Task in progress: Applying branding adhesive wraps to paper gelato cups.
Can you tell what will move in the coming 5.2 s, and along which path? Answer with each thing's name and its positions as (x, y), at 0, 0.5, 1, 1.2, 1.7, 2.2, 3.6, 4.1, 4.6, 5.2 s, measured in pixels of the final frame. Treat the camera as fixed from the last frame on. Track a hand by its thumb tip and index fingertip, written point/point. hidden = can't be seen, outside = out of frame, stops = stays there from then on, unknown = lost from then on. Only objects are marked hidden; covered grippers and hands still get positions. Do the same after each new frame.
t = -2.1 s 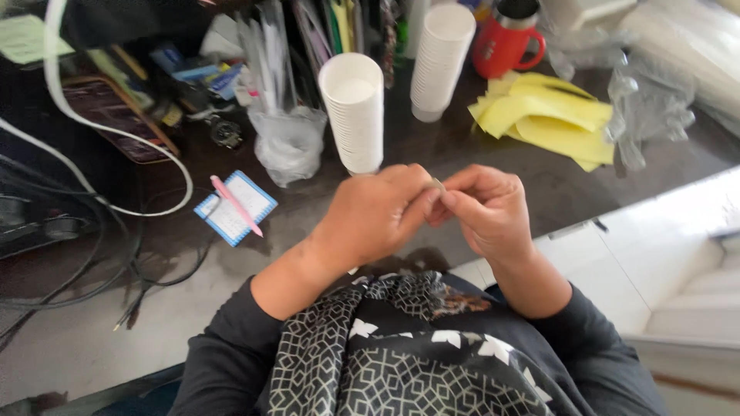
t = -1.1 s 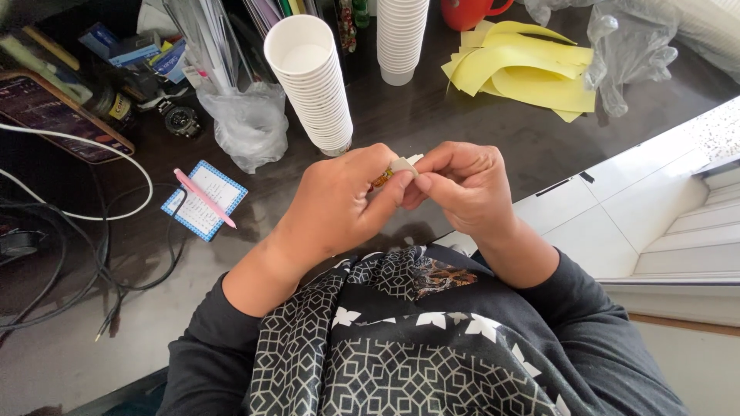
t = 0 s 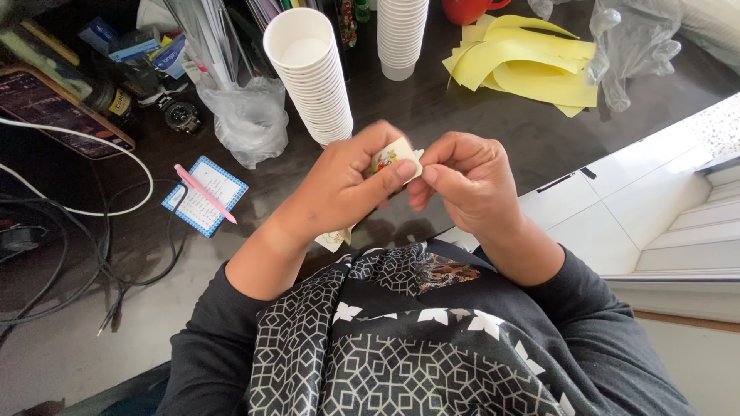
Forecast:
printed gelato label wrap: (386, 164) (382, 210) (222, 190) (193, 235) (243, 292) (322, 284) (557, 99) (449, 112) (423, 116) (431, 114)
yellow backing paper strip: (417, 155) (381, 142) (357, 134) (352, 144) (344, 212) (509, 47) (509, 47) hidden hidden hidden
white paper cup: outside outside outside outside outside outside outside (422, 99) (396, 99) (407, 106)
left hand: (410, 163)/(408, 163) (405, 186)/(414, 172) (99, 242)/(83, 248) (80, 266)/(66, 277) (200, 300)/(188, 305) (298, 229)/(289, 233) outside (407, 135)/(422, 105) (390, 132)/(418, 107) (407, 139)/(417, 124)
right hand: (424, 172)/(424, 173) (422, 167)/(423, 171) (407, 128)/(403, 131) (406, 129)/(401, 125) (346, 179)/(337, 178) (536, 45)/outside (583, 89)/(586, 66) (476, 86)/(475, 72) (447, 81)/(450, 76) (460, 81)/(457, 73)

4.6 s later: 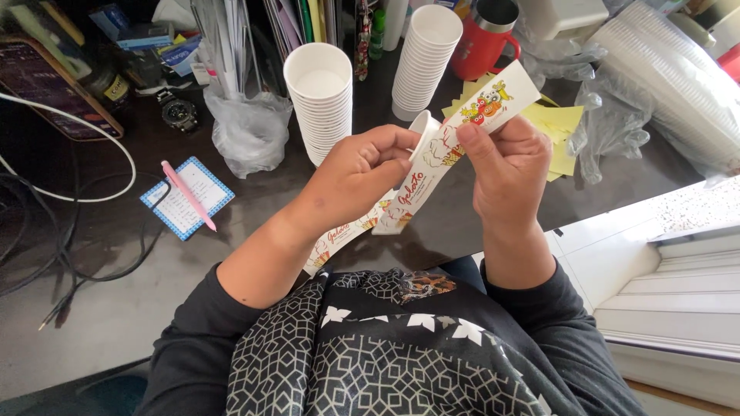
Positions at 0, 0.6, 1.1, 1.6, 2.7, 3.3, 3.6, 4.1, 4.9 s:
printed gelato label wrap: (437, 156) (445, 155) (455, 164) (465, 180) (474, 191) (494, 108) (493, 109) (492, 132) (487, 169)
white paper cup: (425, 139) (435, 146) (448, 155) (457, 172) (461, 181) (453, 162) (446, 165) (464, 156) (468, 168)
left hand: (406, 166)/(434, 147) (421, 174)/(432, 162) (428, 183)/(434, 179) (432, 197)/(433, 196) (429, 209)/(435, 211) (422, 181)/(426, 191) (420, 168)/(418, 192) (431, 196)/(447, 176) (440, 205)/(450, 190)
right hand: (463, 128)/(465, 124) (475, 130)/(472, 122) (496, 136)/(481, 143) (516, 124)/(508, 142) (509, 144)/(485, 120) (419, 180)/(457, 167) (418, 179)/(433, 159) (522, 187)/(509, 99) (445, 225)/(482, 128)

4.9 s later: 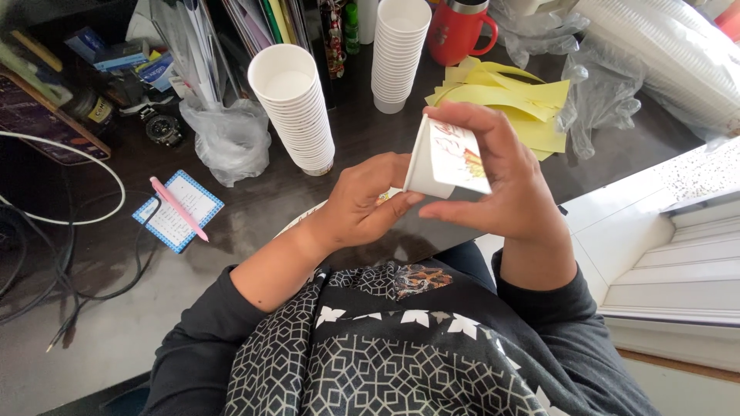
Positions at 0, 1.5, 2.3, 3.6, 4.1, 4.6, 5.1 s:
printed gelato label wrap: (458, 156) (504, 99) (494, 165) (438, 171) (432, 168) (294, 68) hidden
white paper cup: (434, 157) (457, 184) (445, 171) (434, 172) (429, 169) (267, 38) (269, 68)
left hand: (416, 196)/(424, 180) (433, 221)/(441, 206) (429, 204)/(429, 195) (420, 200)/(417, 207) (393, 195)/(413, 196) (272, 84)/(283, 58) (294, 105)/(283, 75)
right hand: (422, 216)/(446, 115) (515, 97)/(515, 112) (474, 160)/(468, 144) (413, 205)/(420, 167) (412, 206)/(404, 194) (377, 197)/(371, 180) (360, 214)/(350, 191)

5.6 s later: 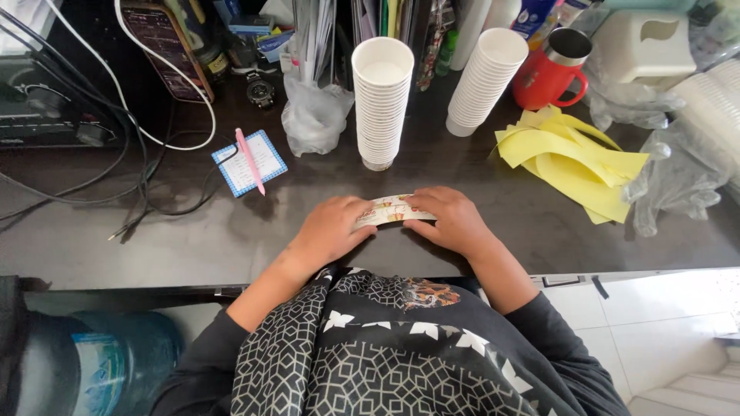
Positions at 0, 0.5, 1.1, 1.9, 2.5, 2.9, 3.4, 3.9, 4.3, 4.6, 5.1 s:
printed gelato label wrap: (387, 211) (386, 214) (442, 97) (416, 84) (392, 90) (390, 84) (385, 87) (392, 96) (387, 89) (387, 91) (400, 177)
left hand: (373, 231)/(372, 207) (362, 215)/(359, 211) (401, 138)/(388, 134) (423, 95)/(429, 91) (417, 95)/(409, 86) (415, 97)/(416, 86) (415, 95)/(410, 86) (420, 102)/(416, 98) (416, 101)/(412, 97) (416, 106)/(411, 104) (416, 161)/(433, 147)
right hand: (405, 223)/(409, 200) (408, 220)/(408, 203) (481, 98)/(495, 61) (449, 122)/(473, 114) (449, 117)/(448, 108) (452, 115)/(448, 105) (433, 116)/(434, 109) (441, 122)/(436, 115) (436, 119)/(432, 111) (436, 125)/(432, 117) (431, 182)/(431, 178)

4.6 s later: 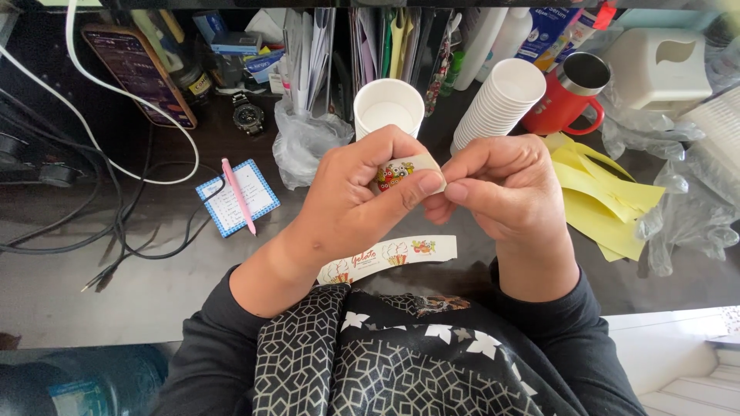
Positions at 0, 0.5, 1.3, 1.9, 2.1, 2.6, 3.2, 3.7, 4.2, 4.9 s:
printed gelato label wrap: (401, 172) (411, 263) (434, 241) (681, 175) (664, 193) (664, 162) outside outside (514, 155) (503, 146)
white paper cup: (517, 83) (517, 83) (517, 83) hidden hidden hidden (506, 77) (527, 71) (483, 136) (481, 135)
left hand: (435, 184)/(429, 179) (435, 246)/(457, 234) (402, 249)/(389, 252) (649, 88)/(666, 82) (655, 86)/(684, 65) (648, 84)/(696, 10) (516, 105)/(512, 99) (534, 104)/(528, 99) (454, 173)/(475, 155) (464, 177)/(484, 156)
right hand: (454, 192)/(450, 183) (446, 247)/(446, 244) (654, 179)/(650, 178) (664, 127)/(693, 117) (665, 133)/(729, 77) (658, 127)/(671, 113) outside outside (555, 139)/(556, 123) (535, 131)/(545, 116)

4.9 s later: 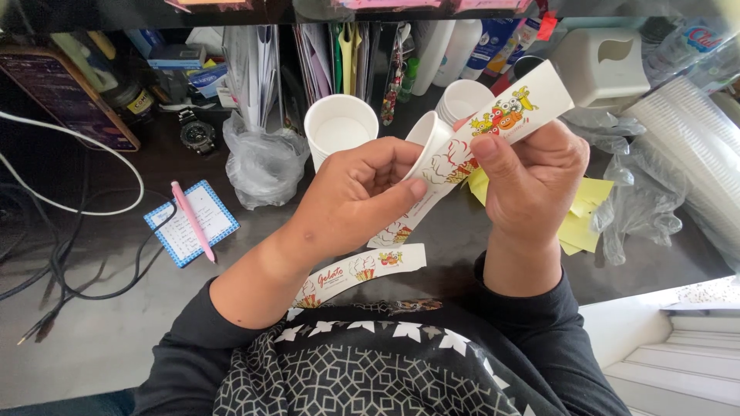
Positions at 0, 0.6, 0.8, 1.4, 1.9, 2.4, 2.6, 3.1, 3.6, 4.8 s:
printed gelato label wrap: (453, 159) (451, 160) (454, 163) (467, 173) (502, 210) (458, 171) (419, 179) (463, 48) (467, 42) (435, 148)
white paper cup: (432, 148) (433, 149) (437, 153) (438, 162) (469, 197) (451, 160) (430, 157) (432, 148) (431, 135) (431, 156)
left hand: (418, 193)/(436, 170) (423, 191)/(436, 175) (422, 195)/(434, 184) (416, 210)/(430, 194) (423, 238)/(445, 237) (416, 214)/(425, 202) (409, 200)/(425, 190) (428, 199)/(436, 182) (428, 184)/(421, 176) (421, 196)/(431, 180)
right hand: (482, 143)/(491, 128) (482, 141)/(491, 127) (484, 141)/(491, 127) (476, 149)/(485, 128) (486, 146)/(487, 106) (420, 219)/(536, 110) (417, 185)/(502, 140) (524, 167)/(550, 33) (452, 208)/(530, 41) (417, 177)/(451, 114)

